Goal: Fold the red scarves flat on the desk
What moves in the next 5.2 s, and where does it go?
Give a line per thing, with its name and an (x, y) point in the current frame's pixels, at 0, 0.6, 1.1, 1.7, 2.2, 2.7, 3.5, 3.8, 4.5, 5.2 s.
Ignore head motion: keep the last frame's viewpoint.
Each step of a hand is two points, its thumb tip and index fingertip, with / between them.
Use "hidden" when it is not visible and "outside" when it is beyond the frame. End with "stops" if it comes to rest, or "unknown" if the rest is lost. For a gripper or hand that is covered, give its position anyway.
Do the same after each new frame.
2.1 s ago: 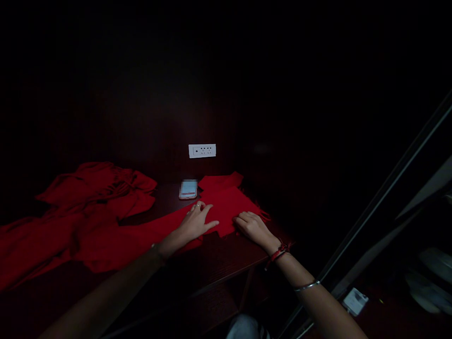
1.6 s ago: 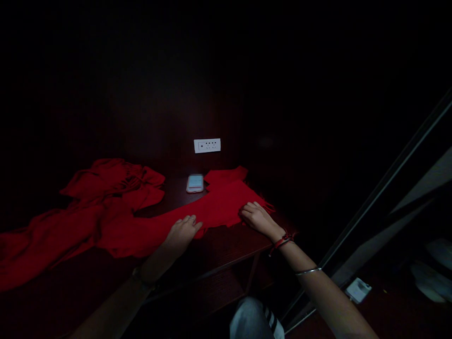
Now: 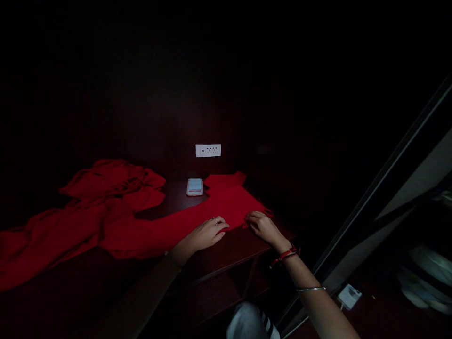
long red fringed scarf: (162, 233) (162, 233) (162, 233) (162, 233) (162, 233) (178, 222) (183, 225) (176, 224) (179, 210) (179, 228)
left hand: (224, 233)/(231, 229) (222, 226)/(224, 218) (226, 210)/(217, 202) (225, 217)/(214, 208) (196, 246)/(195, 225) (178, 232)/(186, 228) (163, 241)/(179, 228) unknown
right hand: (251, 222)/(244, 222) (229, 207)/(228, 197) (228, 201)/(227, 194) (234, 213)/(232, 203) (216, 234)/(211, 219) (221, 229)/(215, 224) (223, 222)/(219, 222) (223, 216)/(222, 217) (222, 198)/(221, 199) (202, 236)/(195, 224)

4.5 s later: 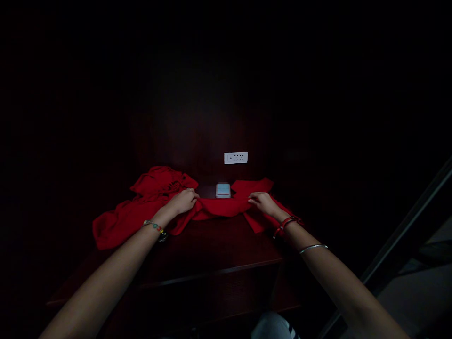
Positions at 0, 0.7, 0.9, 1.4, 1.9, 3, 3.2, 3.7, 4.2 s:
long red fringed scarf: (212, 207) (213, 222) (212, 221) (206, 229) stops
left hand: (197, 197)/(199, 199) (203, 215)/(206, 219) (197, 217)/(201, 219) (205, 210)/(206, 213) (213, 217)/(215, 212) (214, 214)/(212, 211) (213, 216)/(213, 210) (208, 217)/(202, 215) (203, 216)/(202, 212)
right hand: (249, 200)/(248, 201) (231, 232)/(225, 221) (233, 221)/(229, 214) (236, 235)/(234, 237) (235, 235)/(235, 238) (237, 234)/(234, 234) (235, 236)/(234, 238) (233, 236)/(228, 232) (224, 241)/(225, 244)

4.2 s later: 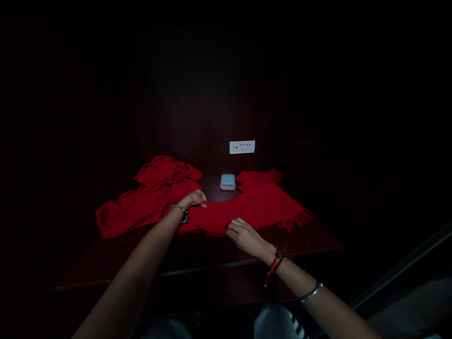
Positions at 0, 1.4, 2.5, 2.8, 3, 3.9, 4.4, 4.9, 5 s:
long red fringed scarf: (210, 218) (212, 212) (209, 206) (210, 208) (207, 198) (214, 218) (215, 221) (205, 222) (204, 221)
left hand: (207, 208)/(206, 203) (213, 229)/(213, 229) (189, 209)/(194, 200) (185, 205)/(188, 203) (174, 202)/(178, 202) (213, 202)/(212, 204) (211, 219)/(215, 210) (178, 230)/(176, 210) (176, 229)/(175, 209)
right hand: (228, 234)/(229, 237) (231, 225)/(231, 226) (238, 192)/(236, 193) (238, 199)/(237, 200) (232, 218)/(231, 218) (233, 230)/(233, 232) (233, 231)/(229, 231) (228, 235)/(223, 235) (231, 231)/(226, 233)

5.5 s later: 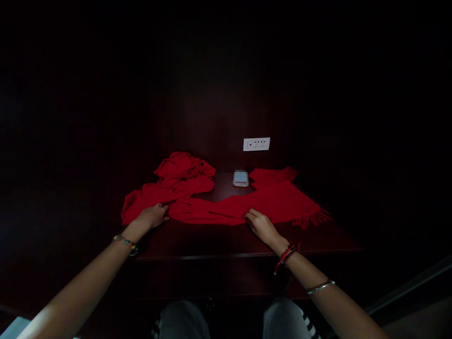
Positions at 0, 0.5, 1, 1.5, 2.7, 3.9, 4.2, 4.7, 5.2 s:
left hand: (173, 212)/(173, 205) (232, 232)/(229, 221) (228, 214)/(230, 211) (139, 208)/(150, 204) (214, 217)/(220, 217) (218, 228)/(223, 222) (217, 228)/(222, 226) (219, 228)/(224, 222) (206, 216)/(210, 213)

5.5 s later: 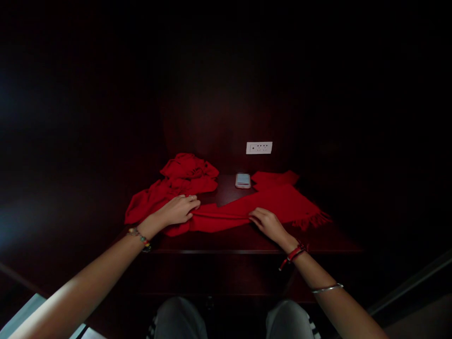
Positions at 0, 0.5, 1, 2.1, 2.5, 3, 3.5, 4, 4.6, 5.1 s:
long red fringed scarf: (220, 217) (220, 215) (218, 207) (224, 213) (224, 213) (224, 213) (224, 213) (224, 213) (224, 213) (221, 211)
left hand: (191, 211)/(196, 210) (184, 204)/(191, 207) (169, 211)/(179, 210) (232, 216)/(232, 207) (230, 209)/(228, 199) (228, 208)/(225, 200) (225, 210)/(223, 202) (216, 220)/(215, 210) (213, 220)/(220, 212) (201, 223)/(212, 219)
right hand: (251, 217)/(248, 219) (249, 218)/(248, 220) (251, 218)/(251, 221) (245, 215)/(244, 207) (239, 206)/(240, 197) (260, 198)/(262, 192) (241, 214)/(239, 206) (244, 213)/(242, 205) (241, 211)/(239, 204) (230, 226)/(229, 226)

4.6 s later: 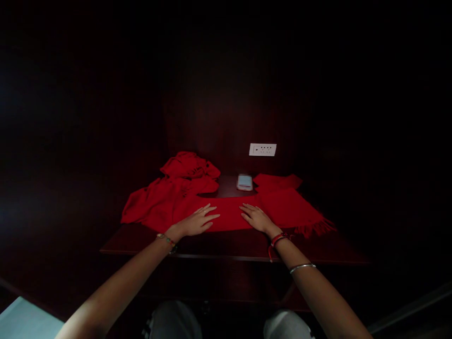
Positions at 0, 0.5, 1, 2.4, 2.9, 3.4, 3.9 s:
left hand: (213, 223)/(221, 215) (200, 225)/(212, 222) (209, 226)/(209, 223) (210, 232)/(210, 236) (210, 220)/(215, 221) (217, 221)/(214, 210) (217, 210)/(217, 203)
right hand: (243, 214)/(241, 207) (231, 230)/(230, 230) (234, 228)/(233, 229) (237, 232)/(235, 233) (231, 232)/(224, 222) (232, 233)/(225, 222) (228, 211)/(233, 202)

